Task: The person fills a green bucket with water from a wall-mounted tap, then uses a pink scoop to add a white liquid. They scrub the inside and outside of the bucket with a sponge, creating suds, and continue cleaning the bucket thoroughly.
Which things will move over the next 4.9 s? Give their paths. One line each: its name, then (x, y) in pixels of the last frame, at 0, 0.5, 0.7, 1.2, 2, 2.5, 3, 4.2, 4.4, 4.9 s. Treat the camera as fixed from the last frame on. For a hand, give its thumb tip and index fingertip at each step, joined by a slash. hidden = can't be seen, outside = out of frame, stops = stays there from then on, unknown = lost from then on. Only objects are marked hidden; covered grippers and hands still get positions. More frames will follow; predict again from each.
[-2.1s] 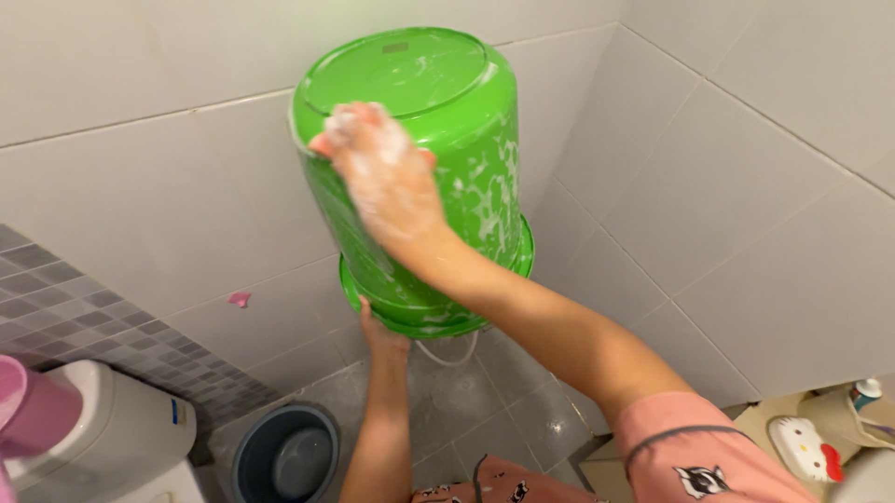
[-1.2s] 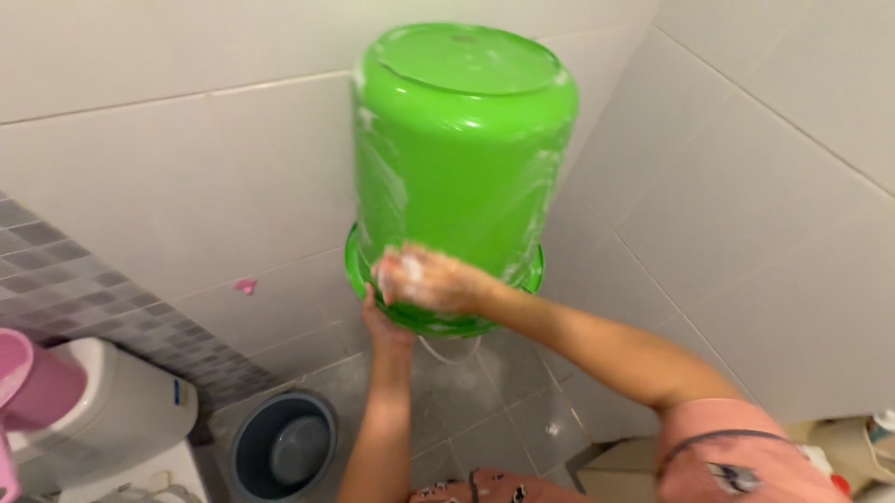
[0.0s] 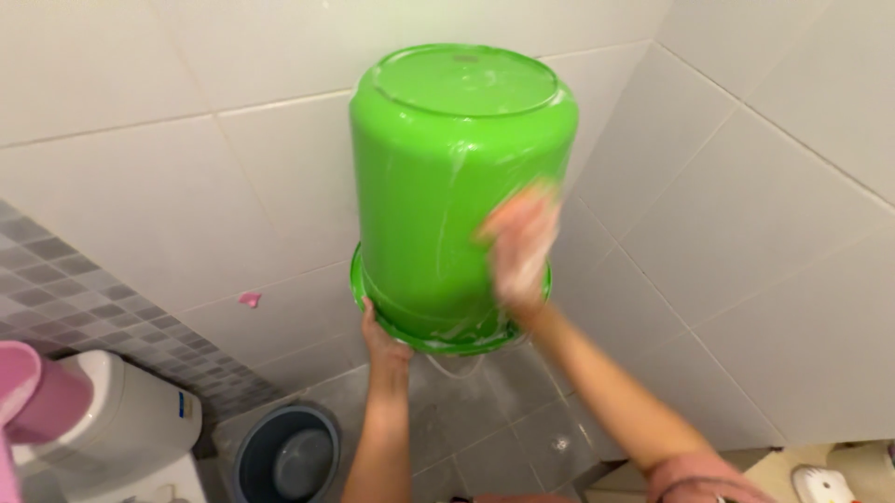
green plastic bucket: (456, 200) (451, 218) (456, 226) (495, 255) (448, 250) (427, 212) (394, 177) (453, 131) (456, 139) (470, 143)
orange soapy sponge: (515, 214) hidden hidden hidden (446, 257) (479, 334) (557, 80) (460, 265) (482, 272) (561, 270)
left hand: (363, 290)/(387, 274) (361, 302)/(382, 292) (329, 301)/(345, 289) (325, 150)/(312, 178) (374, 142)/(354, 137) (304, 119)/(283, 118) (160, 67)/(168, 121) (345, 208)/(371, 187) (345, 218)/(370, 199) (350, 221)/(380, 203)
right hand: (523, 205)/(550, 166) (539, 200)/(521, 211) (552, 198)/(535, 209) (565, 181)/(545, 201) (455, 302)/(445, 253) (493, 354)/(481, 312) (541, 121)/(534, 56) (449, 301)/(442, 276) (471, 290)/(468, 279) (552, 270)/(554, 259)

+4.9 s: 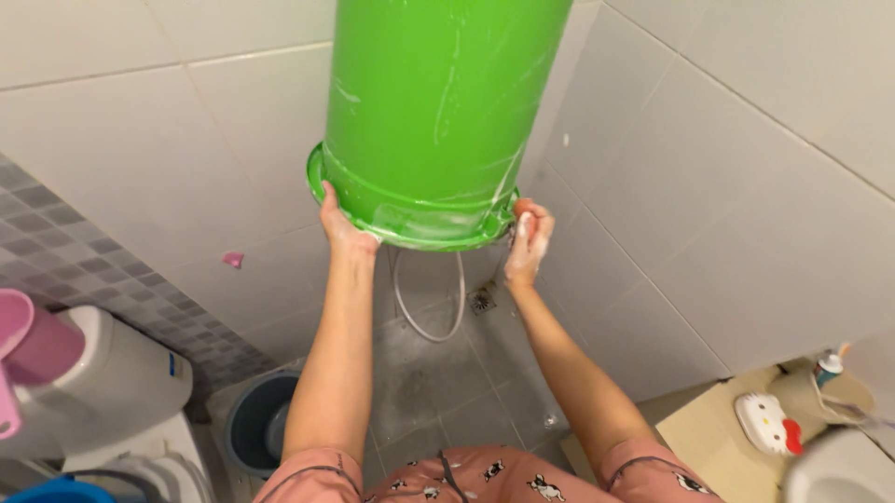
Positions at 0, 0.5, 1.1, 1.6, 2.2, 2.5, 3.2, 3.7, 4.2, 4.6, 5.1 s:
green plastic bucket: (436, 98) (439, 108) (436, 124) (455, 141) (509, 134) (508, 197) (456, 207) (431, 208) (420, 231) (405, 223) (400, 214)
orange soapy sponge: (526, 214) (533, 215) (557, 195) hidden hidden hidden hidden (502, 73) (461, 114) (464, 97) (502, 97)
left hand: (323, 177)/(353, 161) (322, 175)/(349, 160) (328, 175)/(354, 166) (372, 217)/(373, 203) (360, 160)/(375, 181) (358, 143)/(365, 176) (335, 54)/(322, 94) (383, 85)/(350, 94) (403, 90)/(369, 96) (404, 101)/(376, 102) (358, 98)/(336, 88)
right hand: (516, 214)/(519, 205) (502, 216)/(518, 217) (550, 199)/(543, 201) (487, 239)/(472, 235) (547, 216)/(541, 216) (573, 214)/(557, 215) (547, 131)/(526, 150) (499, 94)/(502, 82) (471, 128)/(476, 109) (449, 113)/(453, 91) (508, 120)/(509, 90)

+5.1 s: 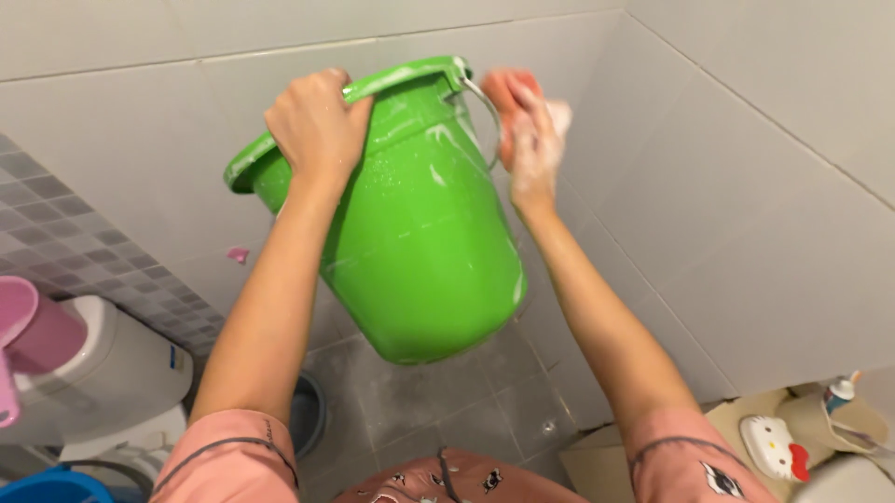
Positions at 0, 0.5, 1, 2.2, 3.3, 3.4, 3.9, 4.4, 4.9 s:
green plastic bucket: (403, 212) (403, 248) (415, 260) (396, 277) (406, 286) (403, 286) (412, 287) (403, 274) (406, 282)
orange soapy sponge: (509, 98) (486, 118) (482, 108) (478, 151) (479, 173) (483, 176) (483, 174) (474, 166) (473, 231)
left hand: (364, 94)/(342, 84) (374, 130)/(351, 132) (373, 159)/(357, 159) (366, 184)/(350, 186) (371, 191)/(357, 196) (376, 189)/(361, 193) (384, 192)/(366, 197) (373, 193)/(358, 194) (381, 198)/(362, 198)
right hand: (515, 121)/(517, 90) (490, 125)/(501, 119) (483, 111)/(481, 106) (474, 149)/(468, 143) (485, 199)/(472, 186) (480, 203)/(464, 188) (473, 207)/(456, 188) (479, 199)/(463, 176) (450, 256)/(465, 217)

